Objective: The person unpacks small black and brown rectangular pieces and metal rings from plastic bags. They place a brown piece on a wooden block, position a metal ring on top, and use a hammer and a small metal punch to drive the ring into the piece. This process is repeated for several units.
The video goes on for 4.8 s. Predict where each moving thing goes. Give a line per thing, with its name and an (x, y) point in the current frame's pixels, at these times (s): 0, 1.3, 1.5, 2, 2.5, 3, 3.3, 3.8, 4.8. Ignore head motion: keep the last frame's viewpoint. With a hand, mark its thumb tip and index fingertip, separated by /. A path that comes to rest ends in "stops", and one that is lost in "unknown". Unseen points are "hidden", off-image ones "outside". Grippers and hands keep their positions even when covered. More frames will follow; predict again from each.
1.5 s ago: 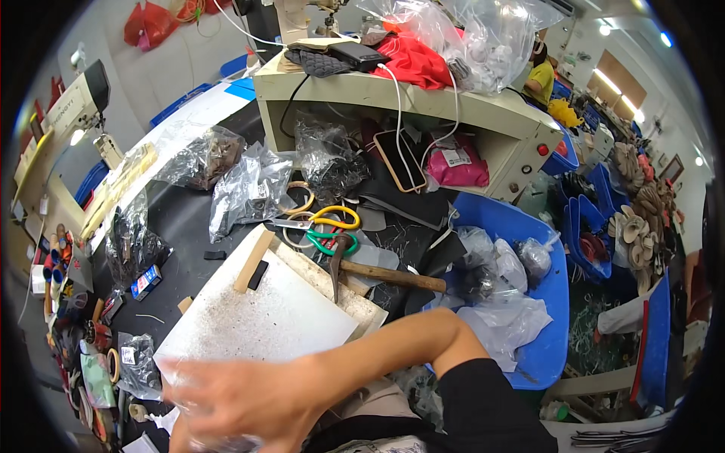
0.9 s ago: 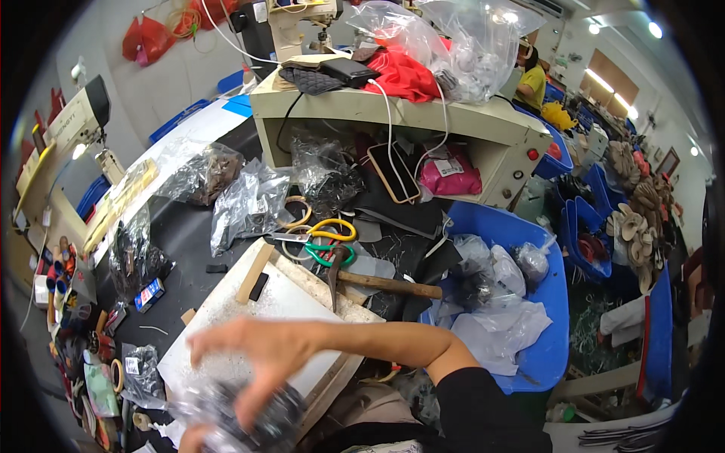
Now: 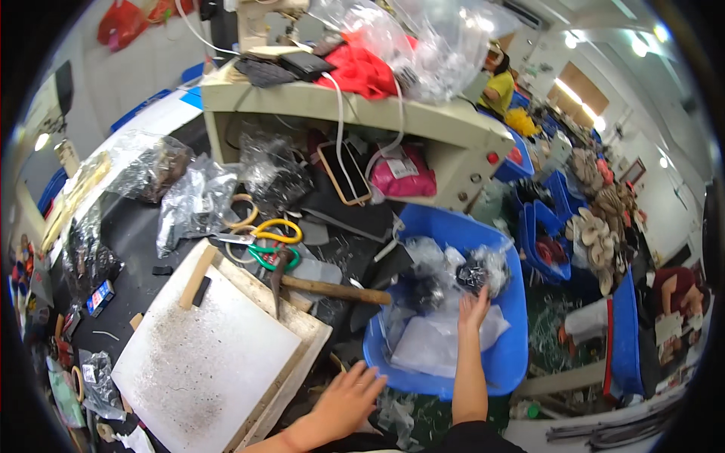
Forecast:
small knotted plastic bag of dark parts: (472, 275) (485, 301) (485, 301) (485, 301) (485, 301) (485, 301) (485, 301) (485, 301) hidden
blue plastic bin: (450, 306) (435, 317) (437, 315) (438, 327) (446, 326) (440, 317) (448, 315) (445, 312) (349, 301)
left hand: (373, 408)/(385, 378) (375, 390)/(370, 373) (365, 379)/(367, 365) (368, 381)/(375, 364) (370, 368)/(366, 354) (359, 367)/(355, 354) (362, 367)/(360, 353) (377, 380)/(376, 368) (218, 420)/(207, 405)
right hand: (481, 289)/(480, 288) (521, 367)/(515, 371) (520, 360)/(515, 365) (482, 348)/(499, 339) (410, 407)/(410, 410) (402, 358)/(403, 359) (407, 365)/(407, 365) (406, 385)/(405, 382) outside

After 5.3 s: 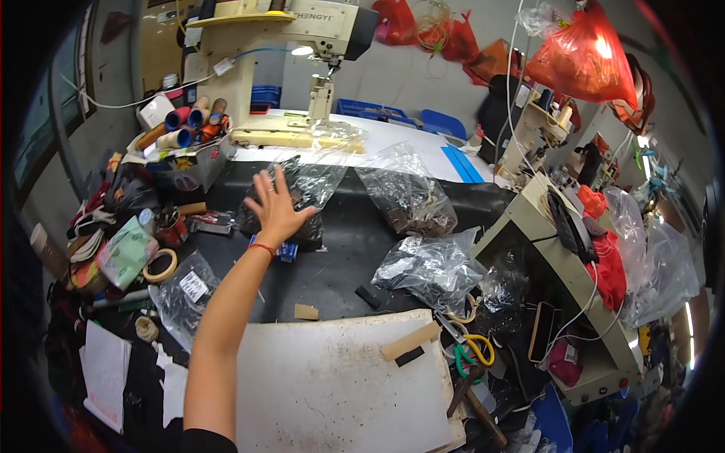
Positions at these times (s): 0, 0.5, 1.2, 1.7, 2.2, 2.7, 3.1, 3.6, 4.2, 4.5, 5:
large clear plastic bag for fabric pieces: (297, 202) (337, 243) (339, 297) (262, 258) (265, 270) (270, 275) (270, 275) (267, 271) (276, 274) (279, 272) (320, 291)
clear plastic bag of metal rings: (504, 292) (504, 292) (529, 298) (482, 281) (361, 312) stops
small labelled plastic bag of hardware: (442, 275) (442, 275) (442, 275) (442, 275) (442, 275) (431, 273) (491, 285) (503, 320) stops
left hand: (302, 209)/(282, 176) (271, 240)/(282, 239) (336, 352)/(361, 337) (253, 275)/(255, 255) (274, 317)/(279, 295) (302, 377)/(313, 362) (300, 376)/(311, 361) (287, 304)/(271, 272) (301, 300)/(245, 262) (313, 347)/(246, 295) (323, 362)/(269, 306)
right hand: outside (483, 335)/(494, 326) (552, 297)/(551, 293) (525, 256)/(523, 245) (394, 294)/(389, 283) (443, 283)/(450, 277) (516, 278)/(519, 285) (377, 307)/(379, 290) (284, 224)/(289, 229) (281, 298)/(271, 294) (299, 304)/(282, 301)

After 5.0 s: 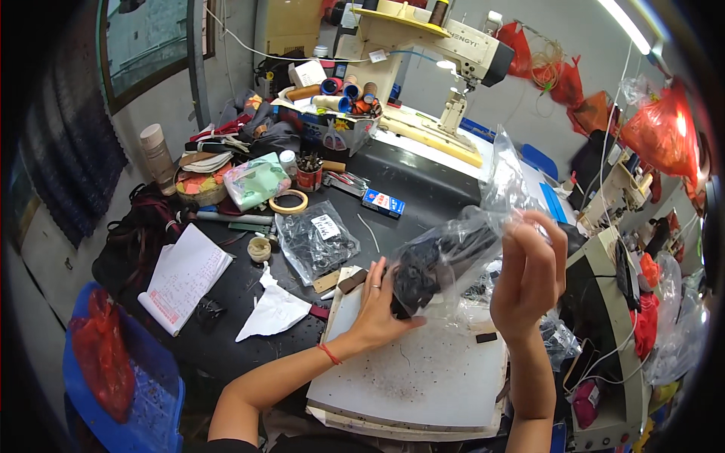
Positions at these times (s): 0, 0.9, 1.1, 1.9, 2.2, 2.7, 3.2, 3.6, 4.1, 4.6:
large clear plastic bag for fabric pieces: (444, 258) (434, 213) stops
clear plastic bag of metal rings: (476, 300) (476, 300) (461, 289) (512, 312) (503, 304) (486, 316) stops
pile of black and brown fabric pieces: (415, 277) (399, 285) (405, 286) (409, 293) stops
bunch of metal rings: hidden hidden hidden (481, 350) (472, 346) (443, 351) (433, 358) stops
metal ring buckle: hidden hidden hidden hidden hidden (429, 363) (408, 376) (388, 386) stops
left hand: (418, 321)/(394, 260) (401, 349)/(412, 311) (408, 350)/(418, 319) (461, 374)/(480, 335) (450, 364)/(466, 349) (409, 380)/(424, 366) (402, 392)/(401, 383) (383, 378)/(382, 394) (381, 376)/(384, 394) (388, 379)/(393, 396)
right hand: (491, 233)/(494, 223) (480, 242)/(484, 233) (481, 265)/(484, 273) (551, 281)/(551, 282) (542, 262)/(543, 262) (450, 347)/(453, 331) (422, 380)/(426, 366) (397, 387)/(400, 374) (392, 389)/(401, 381) (398, 395)/(407, 378)

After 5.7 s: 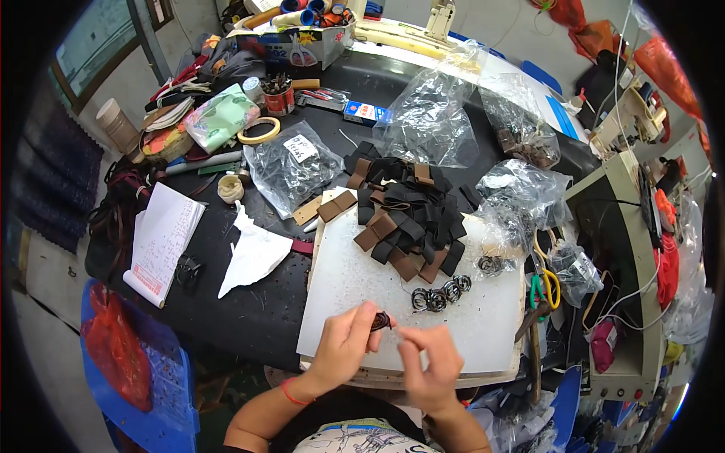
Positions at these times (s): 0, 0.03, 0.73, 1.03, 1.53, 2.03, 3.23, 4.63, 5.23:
metal ring buckle: (379, 320) (380, 325) (370, 335) (370, 340) (368, 341) (382, 332) (377, 344) (406, 334) (389, 355)
tan rectangular template: (308, 210) (308, 210) (308, 210) (308, 210) (308, 210) (308, 210) (308, 210) (308, 211) (365, 337)
left hand: (369, 311)/(390, 319) (371, 311)/(388, 323) (366, 309)/(379, 334) (371, 315)/(379, 338) (368, 318)/(379, 344) (369, 337)/(373, 323) (373, 341)/(377, 330) (301, 217)/(299, 209) (345, 341)/(347, 327)
right hand: (386, 346)/(387, 332) (391, 339)/(394, 323) (379, 341)/(381, 327) (382, 352)/(383, 335) (381, 347)/(381, 338) (389, 339)/(393, 329) (379, 362)/(382, 353) (417, 340)/(416, 326) (399, 358)/(399, 343)

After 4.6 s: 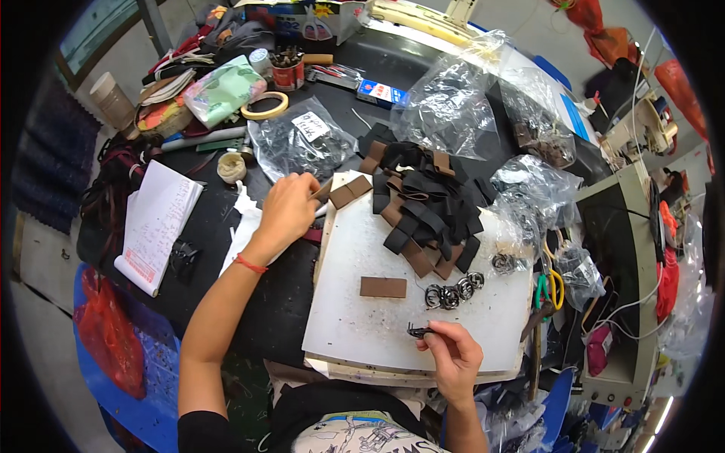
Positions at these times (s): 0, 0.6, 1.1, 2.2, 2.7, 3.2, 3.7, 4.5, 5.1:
metal ring buckle: (419, 331) (401, 354) (392, 348) (394, 349) (404, 324) (383, 332) (375, 327) (381, 328) (384, 329)
tan rectangular template: (321, 193) (378, 333) stops
left hand: (312, 198)/(310, 189) (356, 336)/(360, 322) (353, 354)/(359, 341) (354, 353)/(360, 341) (350, 325)/(351, 300) (378, 323)/(377, 313) (373, 314)/(369, 310) (368, 329)/(369, 312) (371, 336)/(374, 321)
right hand: (429, 338)/(430, 324) (411, 356)/(412, 340) (399, 347)/(399, 337) (403, 346)/(407, 338) (412, 342)/(409, 336) (391, 353)/(391, 340) (375, 348)/(373, 339) (389, 343)/(391, 320) (393, 336)/(393, 320)

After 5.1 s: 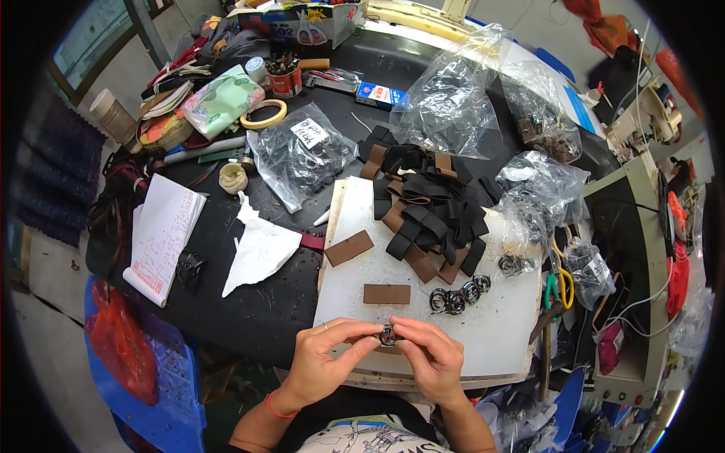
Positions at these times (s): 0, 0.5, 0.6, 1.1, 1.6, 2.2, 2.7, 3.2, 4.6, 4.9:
metal ring buckle: (387, 335) (377, 331) (379, 332) (382, 334) (435, 306) (441, 311) (440, 305) (440, 312) stops
tan rectangular template: (387, 348) (387, 348) (387, 348) (387, 348) (387, 348) (387, 348) (387, 348) (387, 348) (386, 345) (367, 334)
torn white paper: (261, 247) (261, 247) (261, 247) (261, 247) (261, 247) (251, 232) (227, 229) stops
small metal punch: hidden hidden hidden hidden hidden hidden hidden (306, 258) (370, 326) (407, 339)
wooden-handled hammer: (546, 336) (546, 336) (546, 336) (546, 336) (546, 336) (546, 336) (546, 336) (546, 336) (526, 346) (554, 340)
left hand: (374, 343)/(376, 328) (365, 337)/(368, 325) (361, 336)/(367, 322) (368, 340)/(371, 327) (353, 299)/(356, 282) (248, 263)/(241, 250) (271, 252)/(270, 241) (311, 272)/(308, 243) (379, 337)/(382, 328) (397, 352)/(398, 340)
right hand: (397, 342)/(395, 327) (387, 338)/(390, 318) (385, 343)/(389, 318) (392, 343)/(391, 332) (441, 321)/(447, 312) (451, 321)/(456, 312) (441, 321)/(448, 313) (487, 329)/(494, 323) (507, 357)/(512, 349) (538, 355)/(528, 353)

